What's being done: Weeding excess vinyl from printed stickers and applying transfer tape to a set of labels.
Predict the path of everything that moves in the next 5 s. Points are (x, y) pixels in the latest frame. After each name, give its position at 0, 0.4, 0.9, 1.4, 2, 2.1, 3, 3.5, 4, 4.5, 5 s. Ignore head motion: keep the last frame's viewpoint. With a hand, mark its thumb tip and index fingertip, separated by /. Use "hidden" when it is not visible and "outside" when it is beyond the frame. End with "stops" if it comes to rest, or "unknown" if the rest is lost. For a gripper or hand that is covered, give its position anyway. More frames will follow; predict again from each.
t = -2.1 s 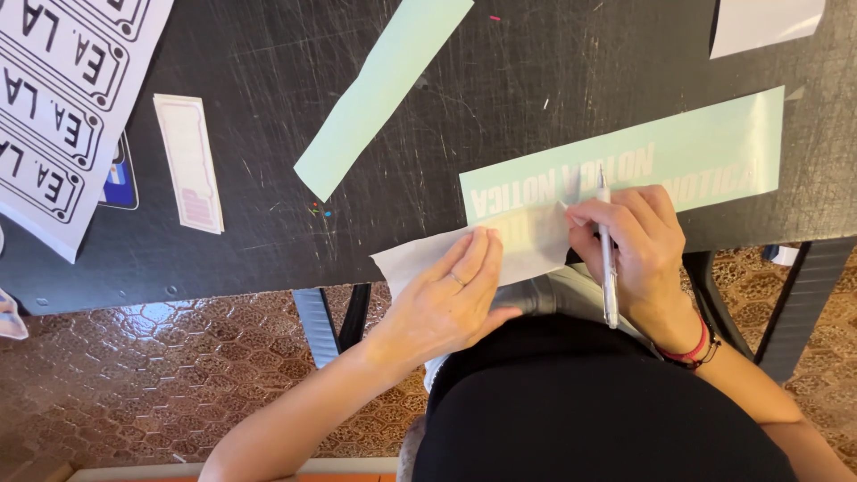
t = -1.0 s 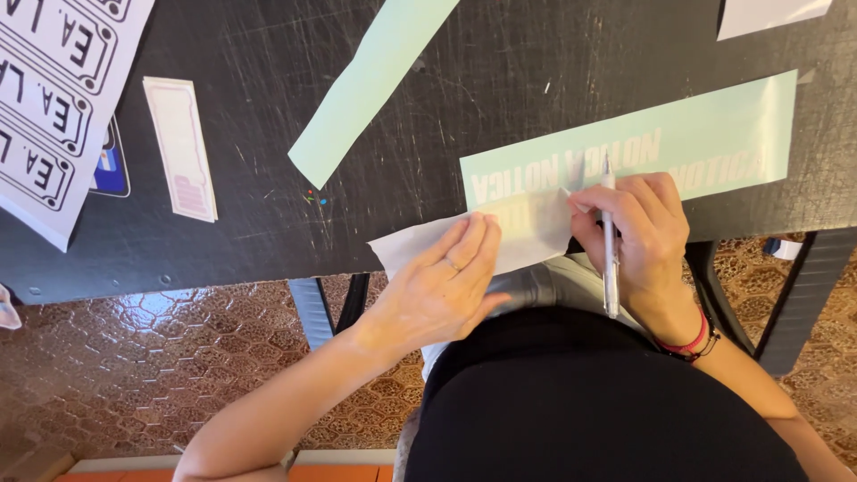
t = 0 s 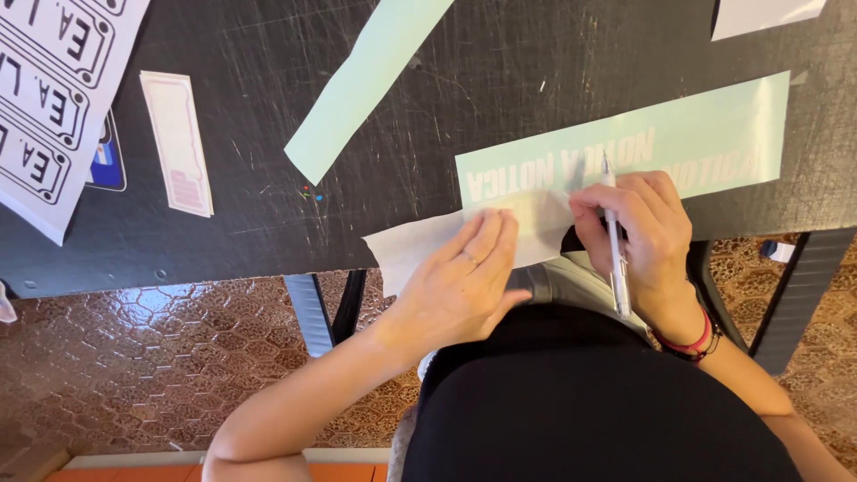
translucent transfer tape strip: (466, 238) (463, 242) (462, 248) (463, 257) (570, 248) (555, 168) outside outside outside outside outside
white weeding pen: (615, 238) (624, 252) (636, 265) (639, 272) outside outside outside outside outside outside outside
left hand: (536, 291)/(512, 228) (525, 294)/(502, 227) (512, 286)/(489, 230) (496, 306)/(458, 253) (444, 253)/(420, 214) (416, 163)/(369, 118) outside outside outside outside outside
right hand: (579, 197)/(577, 202) (567, 220)/(575, 220) (570, 243)/(577, 251) (573, 261)/(577, 264) (794, 191)/(816, 179) (763, 137)/(791, 130) outside outside outside outside outside

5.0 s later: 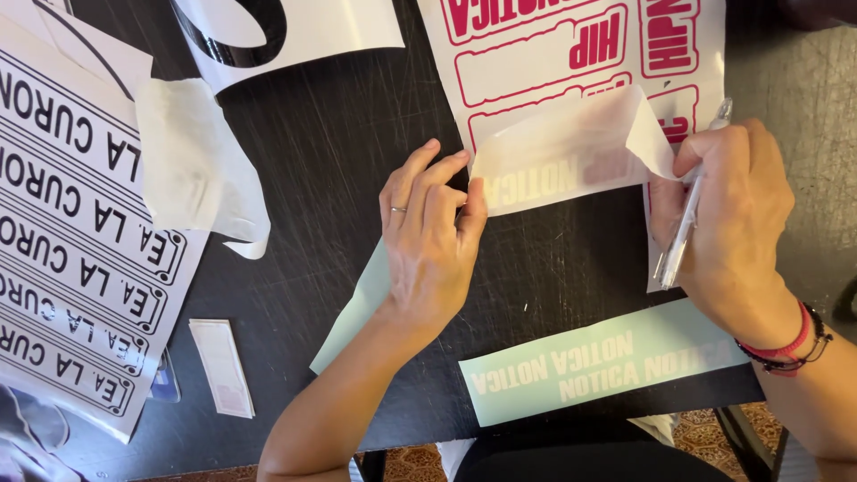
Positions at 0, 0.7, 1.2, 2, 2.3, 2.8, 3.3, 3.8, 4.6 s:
left hand: (475, 175)/(461, 212) (472, 176)/(462, 210) (471, 178)/(462, 202) (473, 178)/(462, 201) (473, 178)/(463, 204) (474, 178)/(463, 202) (475, 178)/(463, 200) (475, 177)/(463, 196) (472, 177)/(462, 191)
right hand: (676, 169)/(693, 158) (700, 210)/(700, 163) (700, 194)/(703, 163) (697, 180)/(702, 161) (689, 158)/(700, 160) (687, 157)/(697, 162) (697, 174)/(701, 161) (703, 205)/(700, 159) (686, 168)/(699, 154)

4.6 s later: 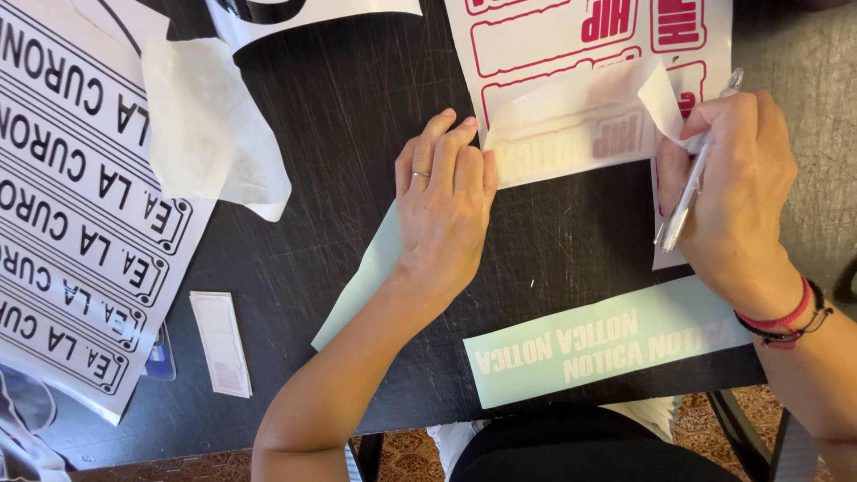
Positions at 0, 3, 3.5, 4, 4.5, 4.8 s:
translucent transfer tape strip: (581, 123) (607, 113) (610, 118) (612, 123) (598, 126) (600, 125)
white weeding pen: (699, 163) hidden hidden hidden (773, 149) (778, 150)
left hand: (484, 147)/(474, 161) (489, 140)/(482, 140) (490, 141)/(479, 146) (483, 148)/(478, 158) (479, 146)/(472, 170) (482, 147)/(473, 174)

